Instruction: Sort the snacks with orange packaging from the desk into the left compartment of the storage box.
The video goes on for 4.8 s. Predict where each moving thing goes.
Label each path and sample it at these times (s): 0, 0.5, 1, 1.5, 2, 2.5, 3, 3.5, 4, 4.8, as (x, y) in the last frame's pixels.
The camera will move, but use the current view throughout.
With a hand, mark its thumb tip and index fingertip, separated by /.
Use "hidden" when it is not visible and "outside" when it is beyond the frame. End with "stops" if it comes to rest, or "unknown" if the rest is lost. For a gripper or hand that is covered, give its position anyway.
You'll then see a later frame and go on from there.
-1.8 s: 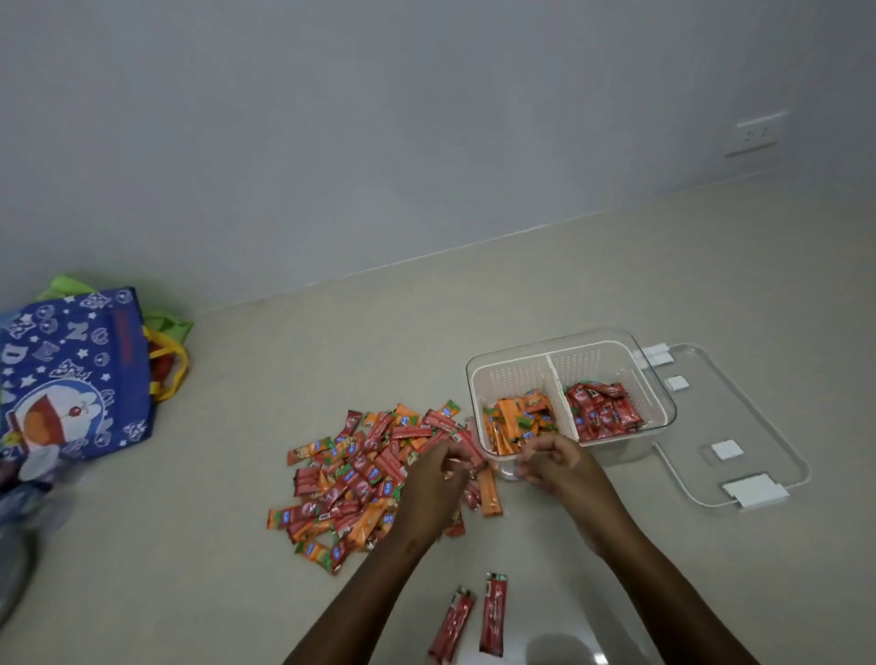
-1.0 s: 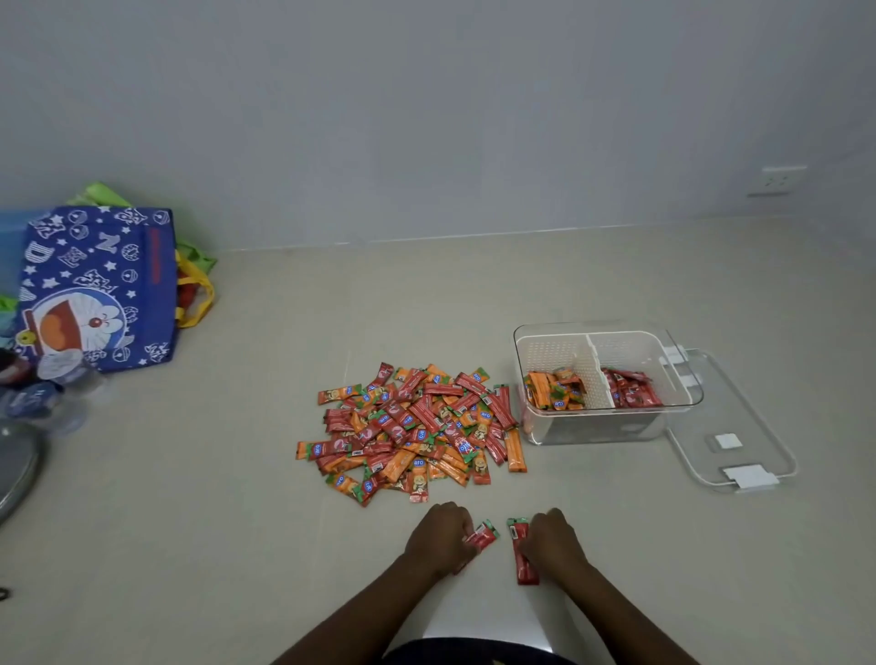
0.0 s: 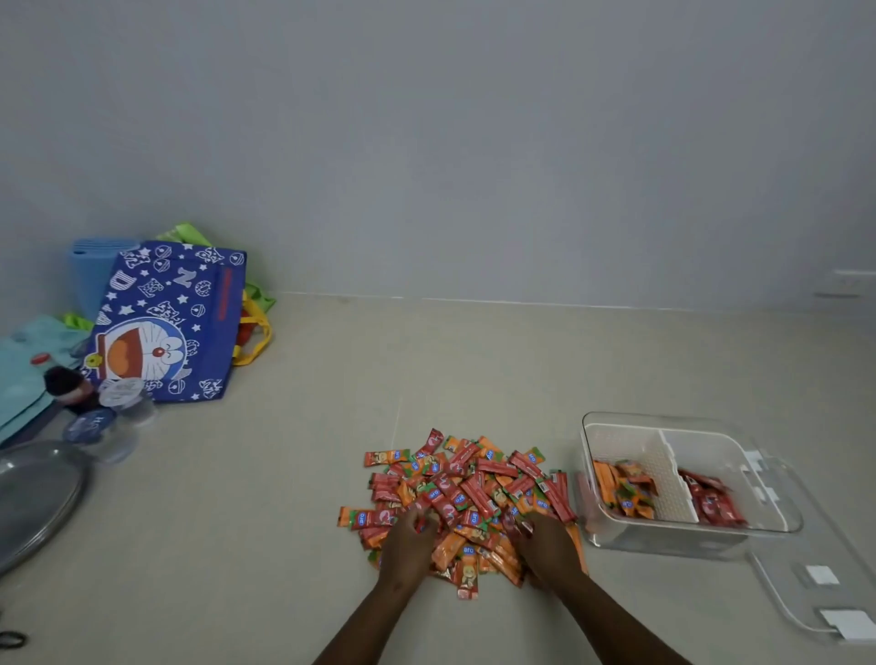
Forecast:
bunch of red snack packets: (420, 520) (423, 489) (389, 473) (422, 481) (400, 497) (373, 480) (377, 479) (353, 472) (369, 498) (567, 477)
bunch of red snack packets: (524, 527) (527, 521) (480, 483) (490, 484) (470, 495) (459, 462) (456, 459) (445, 455) (477, 471) (722, 462)
left hand: (436, 513)/(431, 508) (438, 491)/(425, 481) (408, 472)/(403, 476) (434, 491)/(428, 480) (423, 508)/(413, 494) (392, 480)/(389, 481) (390, 486)/(388, 483) (365, 481)/(363, 478) (380, 506)/(371, 518) (569, 484)/(560, 474)
right hand: (511, 526)/(517, 538) (515, 502)/(511, 498) (468, 494)/(477, 486) (472, 497)/(483, 480) (460, 509)/(457, 509) (444, 476)/(461, 461) (444, 474)/(450, 466) (442, 470)/(449, 456) (462, 482)/(461, 482) (700, 452)/(693, 452)

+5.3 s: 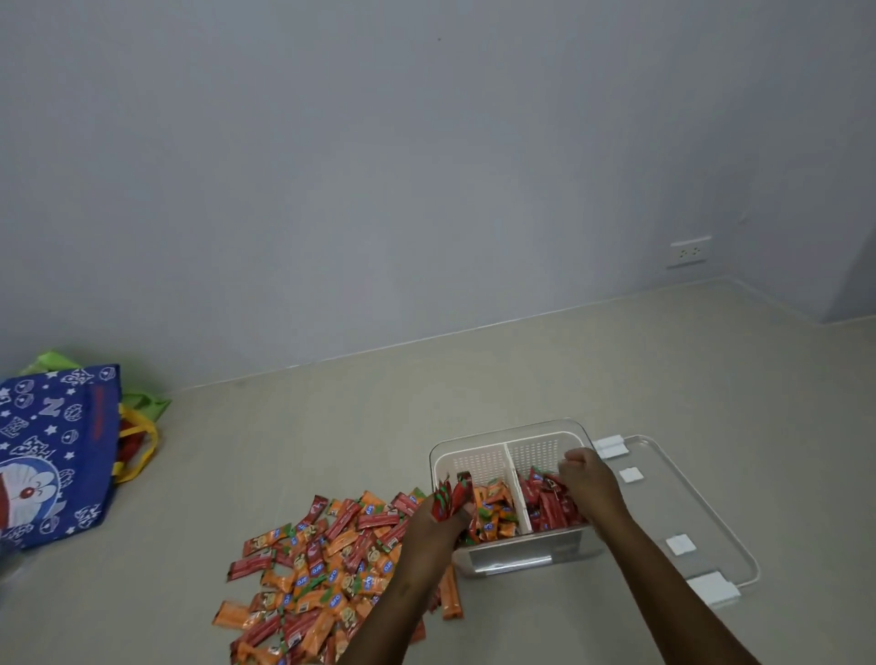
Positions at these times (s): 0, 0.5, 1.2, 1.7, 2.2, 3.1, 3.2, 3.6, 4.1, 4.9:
bunch of red snack packets: (450, 498) (570, 474) hidden hidden hidden hidden hidden hidden hidden hidden
bunch of orange snack packets: hidden hidden hidden hidden (299, 609) (320, 594) (324, 595) (259, 600) (259, 653) outside
bunch of orange snack packets: hidden hidden hidden (351, 627) (367, 661) (377, 642) (370, 632) (339, 663) (364, 627) (335, 625)
left hand: (474, 505)/(471, 498) (576, 484)/(558, 485) (355, 622)/(362, 619) outside (305, 627)/(311, 621) (316, 600)/(319, 570) (324, 614)/(327, 581) (270, 588)/(281, 584) (265, 658)/(272, 641) outside/(257, 655)
right hand: (560, 466)/(560, 460) (652, 534)/(648, 529) (480, 581)/(474, 584) (346, 644)/(362, 624) (376, 655)/(373, 661) (377, 646)/(376, 655) (366, 637)/(371, 642) outside/(354, 664) (356, 634)/(357, 625) (339, 640)/(333, 653)

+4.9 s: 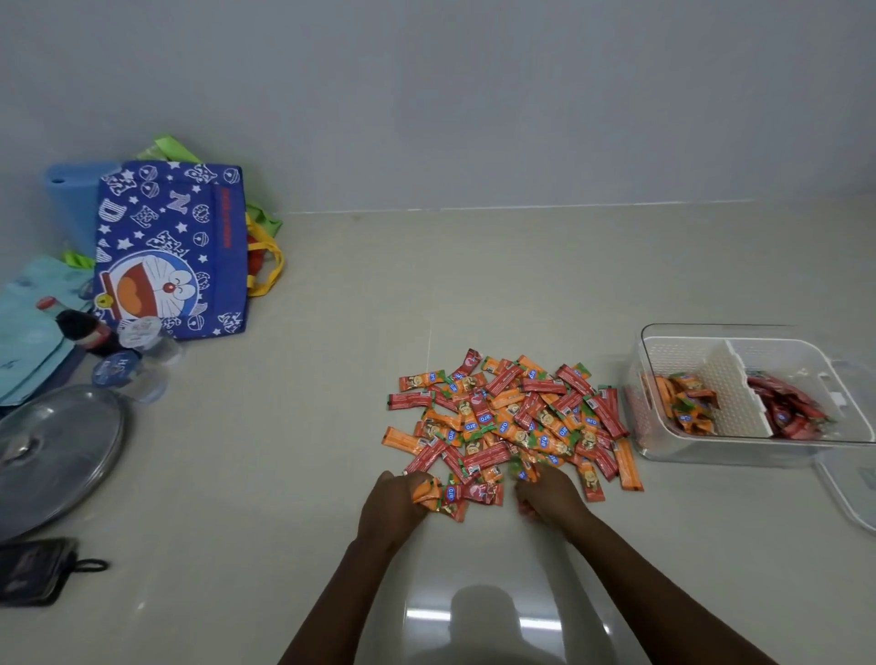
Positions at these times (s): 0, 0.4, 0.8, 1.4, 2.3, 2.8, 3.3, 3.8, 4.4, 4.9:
bunch of orange snack packets: (426, 491) (418, 491) (393, 444) (405, 448) (555, 430) (633, 408) (720, 383) (727, 401) hidden hidden
bunch of orange snack packets: (526, 474) (559, 455) (529, 460) (554, 439) (739, 384) (688, 400) (723, 415) hidden hidden hidden
left hand: (436, 501)/(433, 480) (424, 506)/(420, 488) (410, 455)/(400, 449) (405, 452)/(397, 455) (581, 430)/(574, 426) (659, 405)/(641, 397) (732, 389)/(711, 395) (699, 383)/(701, 377) (527, 465)/(539, 465) (500, 459)/(512, 465)
right hand: (522, 486)/(521, 496) (537, 455)/(548, 450) (517, 476)/(528, 477) (538, 449)/(555, 435) (706, 390)/(699, 388) (694, 399)/(694, 407) (823, 372)/(814, 364) (788, 398)/(781, 394) (609, 487)/(604, 482) (592, 451)/(588, 445)

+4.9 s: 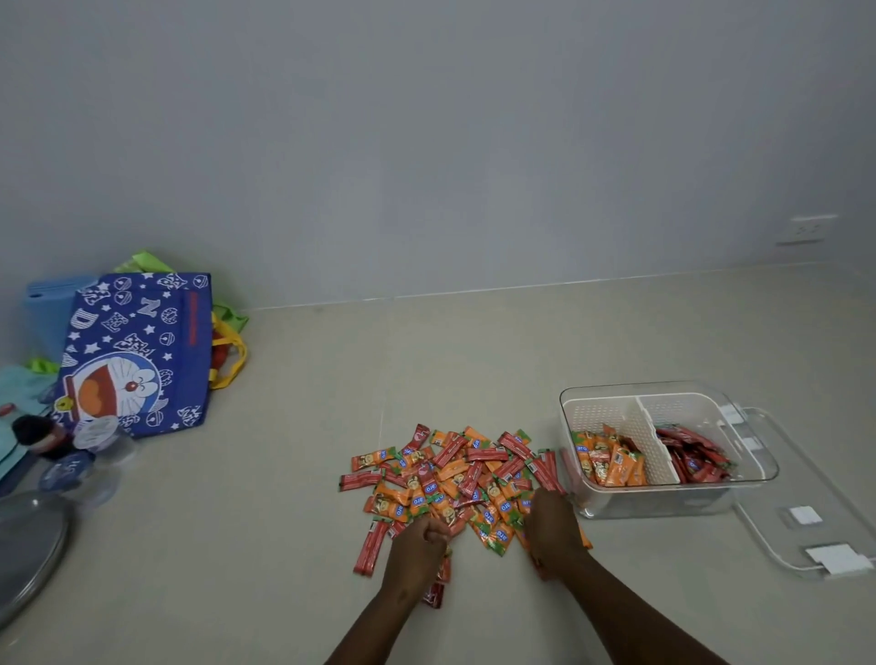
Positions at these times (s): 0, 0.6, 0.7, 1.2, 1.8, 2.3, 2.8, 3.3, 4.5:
bunch of orange snack packets: hidden (493, 475) (500, 495) (486, 503) (467, 515) (465, 513) (460, 518) (404, 486) (371, 489)
bunch of orange snack packets: hidden (566, 545) (574, 541) (563, 534) (542, 550) (544, 548) (525, 524) (497, 516) (454, 453)
left hand: (439, 530)/(451, 535) (501, 511)/(508, 505) (507, 509)/(507, 511) (490, 498)/(494, 505) (481, 508)/(471, 502) (476, 515)/(463, 518) (461, 525)/(452, 512) (417, 485)/(401, 482) (384, 477)/(381, 496)
right hand: (534, 516)/(531, 510) (572, 548)/(565, 542) (577, 540)/(568, 534) (558, 532)/(564, 534) (524, 561)/(542, 554) (526, 556)/(528, 568) (523, 533)/(523, 534) (485, 527)/(489, 531) (448, 461)/(450, 454)

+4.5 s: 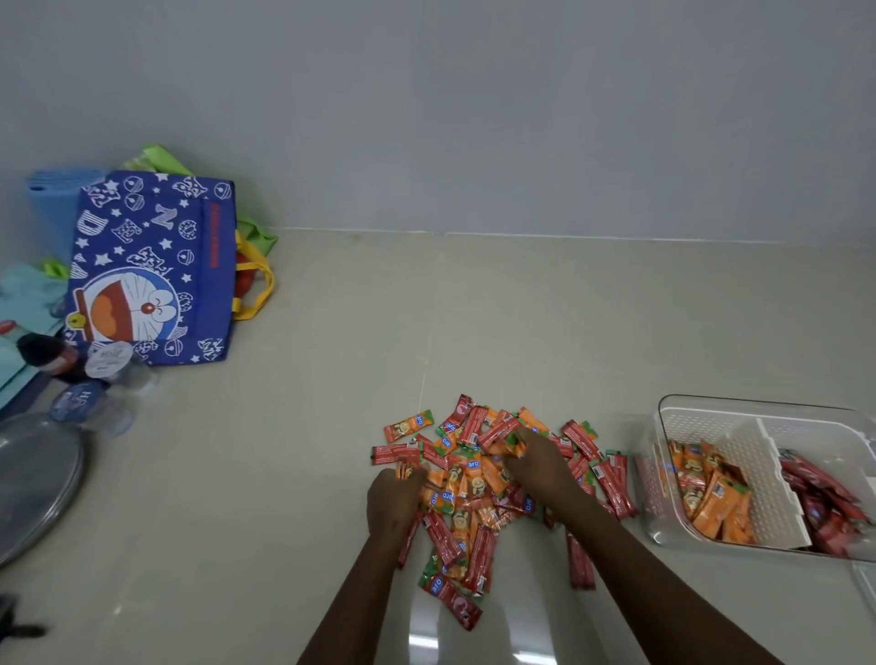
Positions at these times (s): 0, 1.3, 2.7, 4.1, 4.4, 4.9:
bunch of orange snack packets: (408, 472) (399, 468) (652, 468) (718, 485) hidden hidden
bunch of orange snack packets: (511, 447) (449, 481) (723, 475) (723, 503) hidden hidden
bunch of red snack packets: (580, 559) (580, 559) (580, 559) (582, 553) (555, 551) (553, 598)
left hand: (424, 462)/(418, 479) (412, 465)/(410, 463) (688, 484)/(679, 478) (480, 578)/(490, 566) (434, 593)/(447, 589) (463, 617)/(459, 593)
right hand: (502, 456)/(504, 446) (446, 493)/(452, 492) (719, 478)/(713, 476) (598, 581)/(589, 558) (576, 575)/(571, 558) (536, 592)/(538, 599)

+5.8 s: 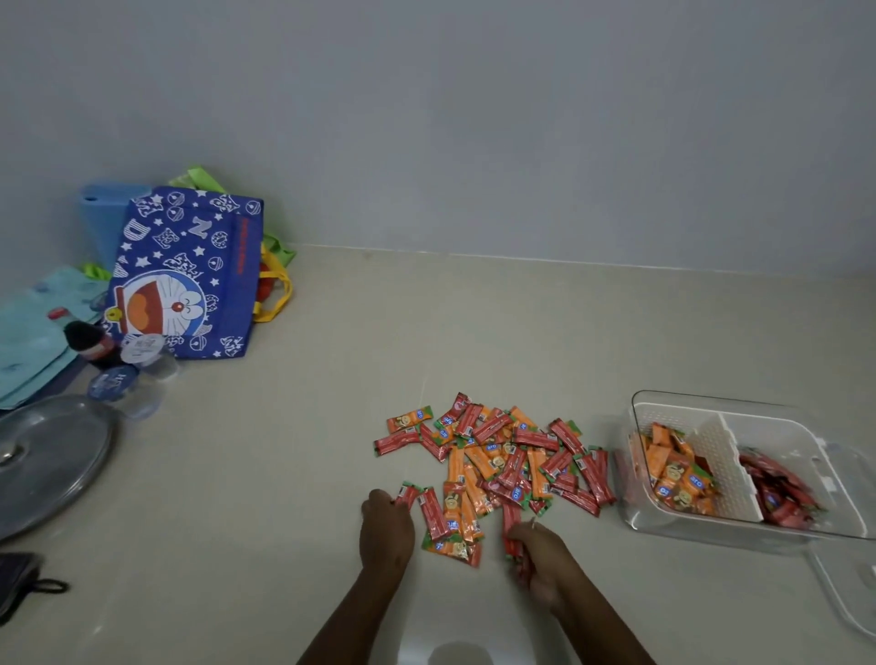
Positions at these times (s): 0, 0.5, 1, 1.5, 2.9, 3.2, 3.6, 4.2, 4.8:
bunch of red snack packets: (402, 499) (409, 497) (417, 499) (401, 437) (468, 447) (590, 440) (746, 442) (867, 483) (838, 477)
bunch of red snack packets: (515, 536) (534, 479) (521, 458) (492, 491) (595, 489) (712, 493) (761, 475) (829, 508) (829, 508)
left hand: (405, 497)/(392, 504) (415, 494)/(407, 503) (429, 502)/(417, 508) (409, 439)/(399, 429) (491, 459)/(491, 456) (601, 440)/(578, 440) (735, 451)/(726, 455) (819, 470)/(838, 476) (645, 478)/(657, 473)
right hand: (509, 535)/(509, 535) (524, 454)/(524, 474) (507, 462)/(513, 467) (488, 500)/(490, 486) (577, 465)/(567, 460) (688, 466)/(675, 463) (761, 468)/(752, 475) outside (770, 481)/(760, 476)

